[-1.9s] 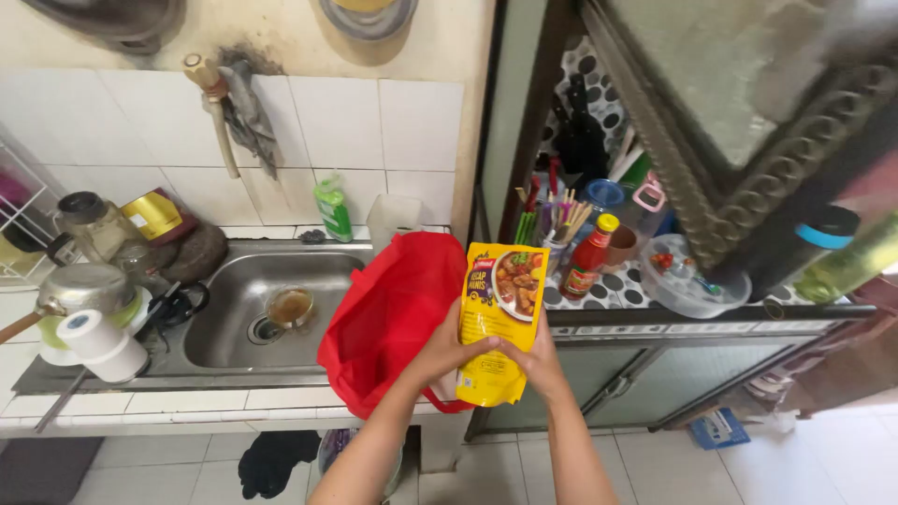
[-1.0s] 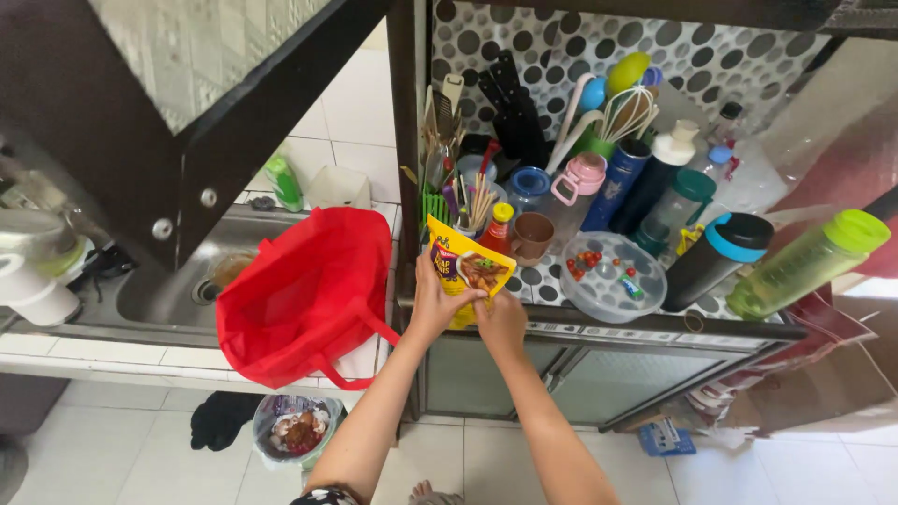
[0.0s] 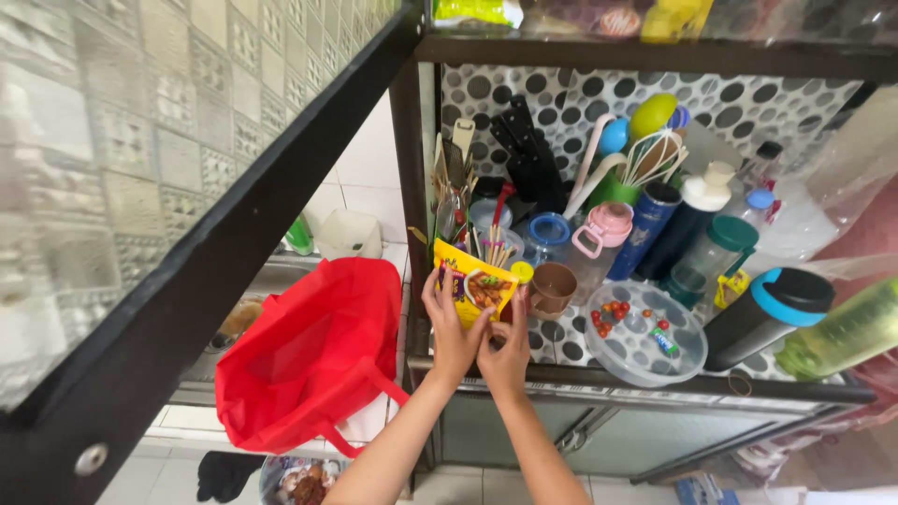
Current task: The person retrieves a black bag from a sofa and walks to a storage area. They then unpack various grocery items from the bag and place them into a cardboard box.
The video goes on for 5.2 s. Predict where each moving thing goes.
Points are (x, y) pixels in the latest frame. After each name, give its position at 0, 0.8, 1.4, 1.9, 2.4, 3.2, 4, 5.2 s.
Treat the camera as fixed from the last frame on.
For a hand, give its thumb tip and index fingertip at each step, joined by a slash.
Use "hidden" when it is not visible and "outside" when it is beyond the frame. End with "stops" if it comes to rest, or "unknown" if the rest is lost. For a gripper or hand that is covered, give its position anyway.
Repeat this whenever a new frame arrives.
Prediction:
yellow sauce pouch: (474, 288) (390, 311) (390, 311) (390, 311) (390, 311) hidden hidden hidden
left frosted glass cabinet door: (147, 189) outside outside outside outside hidden hidden hidden
left hand: (489, 308)/(445, 269) outside outside outside (682, 176)/(707, 103) outside outside outside
right hand: (484, 324)/(520, 294) outside outside outside (725, 112)/(781, 12) outside outside outside

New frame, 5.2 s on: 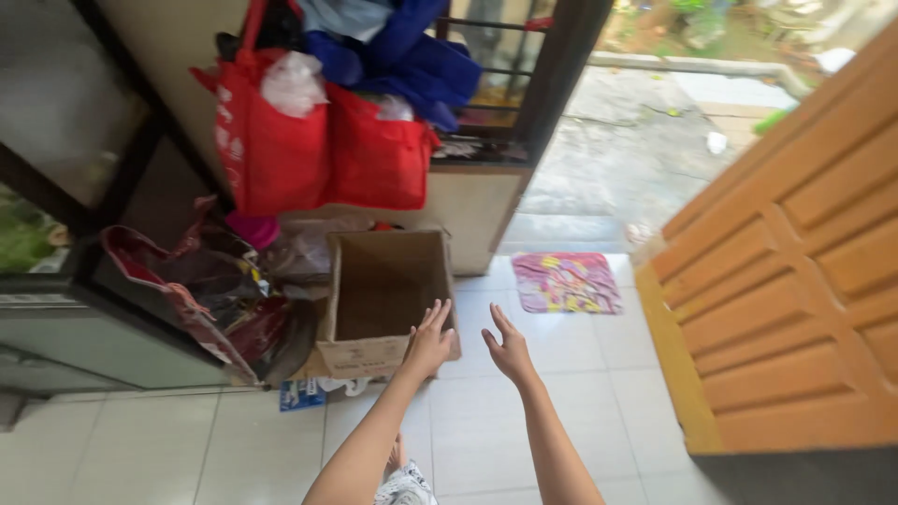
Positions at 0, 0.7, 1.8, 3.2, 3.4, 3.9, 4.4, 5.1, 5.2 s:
open empty cardboard box: (389, 297) (385, 304) (408, 304) hidden hidden hidden hidden hidden hidden
left hand: (453, 333)/(448, 300) (327, 319)/(322, 305) (384, 307)/(362, 275) outside outside outside unknown
right hand: (482, 331)/(492, 302) (435, 315)/(438, 314) (449, 312)/(468, 284) outside outside outside unknown

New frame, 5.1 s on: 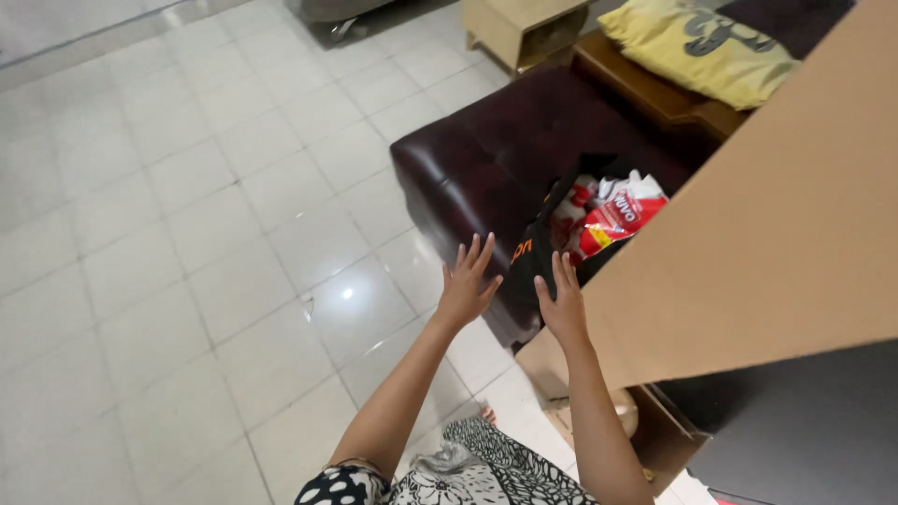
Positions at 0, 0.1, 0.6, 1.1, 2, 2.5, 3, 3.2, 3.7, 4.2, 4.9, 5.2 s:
black bag of groceries: (582, 231) (582, 231) (582, 231) (582, 231) (670, 245) (638, 277) (571, 407) outside outside outside outside outside
left hand: (503, 280)/(492, 235) (532, 262)/(529, 214) (597, 226)/(618, 180) (647, 217)/(678, 180) (640, 220)/(655, 206) (642, 212)/(631, 210) (589, 264)/(573, 264) (533, 323)/(521, 322) (473, 464)/(465, 462) outside outside outside
right hand: (536, 274)/(557, 246) (567, 268)/(592, 244) (619, 253)/(653, 249) (640, 291)/(695, 294) (620, 347)/(660, 356) (622, 388)/(628, 390) (597, 450)/(599, 455) outside outside outside outside outside

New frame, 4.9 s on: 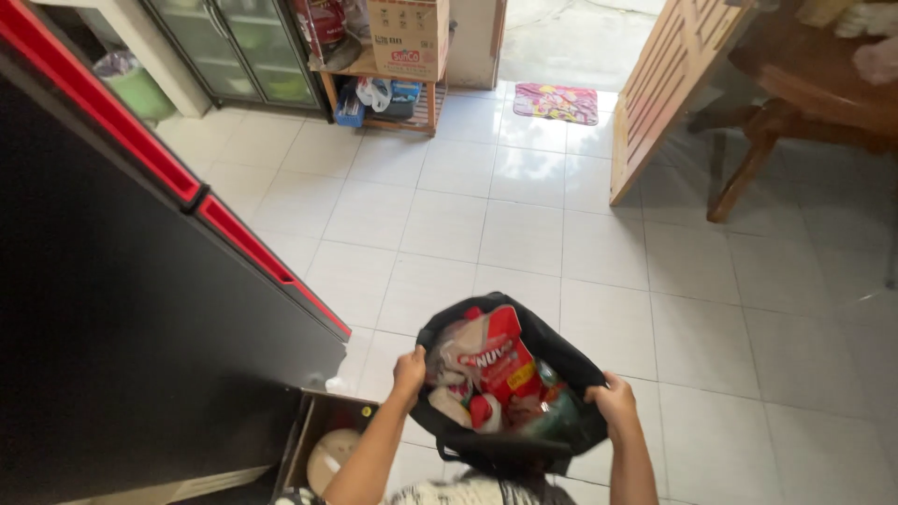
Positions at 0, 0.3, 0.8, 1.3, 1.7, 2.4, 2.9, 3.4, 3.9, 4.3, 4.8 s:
open empty cardboard box: (407, 35) (407, 35) (407, 35) (407, 35) (407, 35) (407, 35) (407, 35) (407, 35) (407, 35) (407, 35) (384, 50)
black bag of groceries: (505, 386) (499, 331) (483, 247) (436, 185) (374, 181) (310, 126) (318, 130) (319, 130) (327, 144) (336, 137) (342, 148)
left hand: (421, 341)/(427, 359) (418, 313)/(424, 322) (413, 246)/(421, 260) (373, 207)/(385, 220) (317, 183)/(325, 197) (273, 102)/(277, 117) (296, 99)/(297, 111) (306, 97)/(308, 109) (311, 109)/(310, 120) (303, 118)/(303, 133) (301, 133)/(305, 149)
right hand: (587, 395)/(589, 376) (573, 322)/(582, 299) (545, 229)/(546, 216) (487, 153)/(486, 145) (424, 164)/(428, 156) (344, 140)/(348, 138) (341, 149)/(350, 148) (341, 149)/(348, 150) (356, 168)/(364, 168) (376, 142)/(399, 132) (391, 150)/(396, 148)

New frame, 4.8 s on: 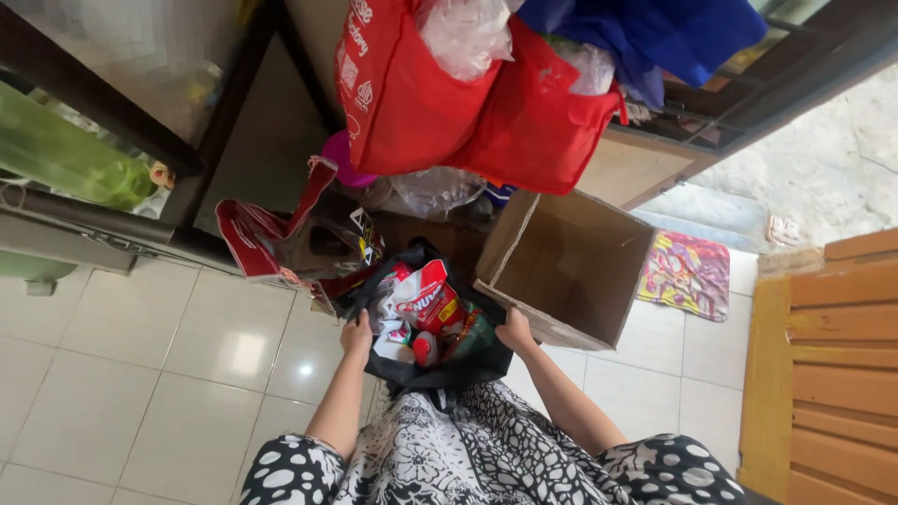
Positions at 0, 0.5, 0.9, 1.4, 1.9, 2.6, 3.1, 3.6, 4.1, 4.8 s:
open empty cardboard box: (565, 267) (565, 273) (576, 268) (577, 261) (577, 261) (578, 248) (571, 253) (568, 233) stops
black bag of groceries: (428, 323) (432, 325) (440, 329) (439, 329) (442, 323) (441, 315) (442, 328) (433, 330) (424, 341) (501, 378)
left hand: (365, 302)/(367, 316) (369, 304)/(367, 320) (372, 311)/(370, 325) (375, 308)/(372, 323) (374, 309)/(375, 326) (380, 300)/(374, 318) (376, 316)/(368, 336) (380, 319)/(375, 340) (367, 328)/(369, 350) (448, 340)/(441, 360)
right hand: (502, 326)/(506, 316) (524, 298)/(516, 304) (550, 317)/(547, 316) (521, 318)/(541, 326) (519, 349)/(522, 332) (520, 295)/(521, 267) (520, 315)/(504, 294) (491, 349)/(527, 326) (505, 351)/(501, 342) (573, 398)/(573, 412)

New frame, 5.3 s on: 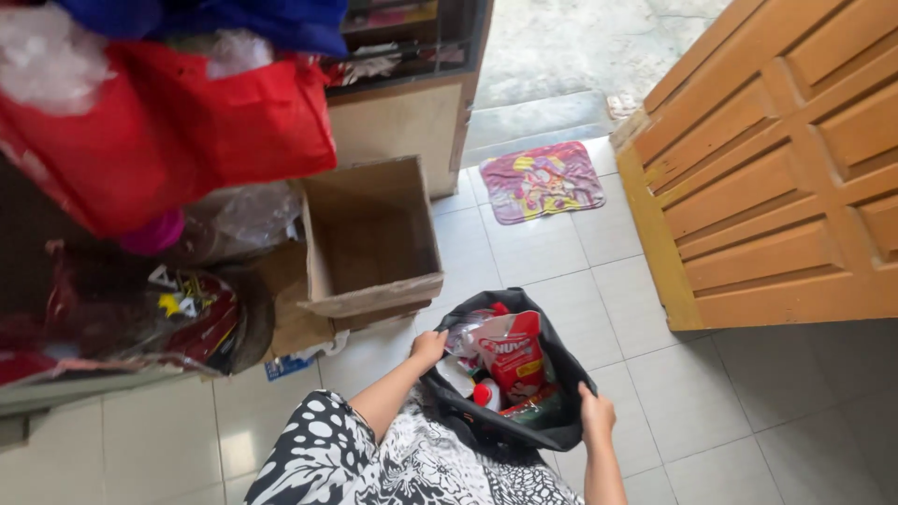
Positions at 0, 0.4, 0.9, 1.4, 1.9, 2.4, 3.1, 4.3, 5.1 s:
open empty cardboard box: (370, 236) (370, 236) (370, 236) (370, 236) (370, 236) (370, 236) (370, 236) (359, 251) (293, 260)
black bag of groceries: (505, 373) (532, 323) (511, 263) (515, 257) (513, 231) (497, 216) (498, 219) (490, 248) (460, 254)
left hand: (450, 326)/(444, 341) (478, 262)/(471, 271) (443, 222)/(439, 235) (447, 239)/(442, 252) (444, 212)/(441, 226) (469, 194)/(468, 208) (495, 201)/(492, 215) (285, 284)/(289, 286) (220, 299)/(210, 292)
right hand: (579, 381)/(583, 394) (613, 356)/(610, 363) (582, 273)/(581, 280) (586, 251)/(588, 262) (581, 214)/(582, 225) (505, 215)/(518, 194) (506, 248)/(516, 253) (485, 272)/(502, 284) (467, 276)/(482, 286)

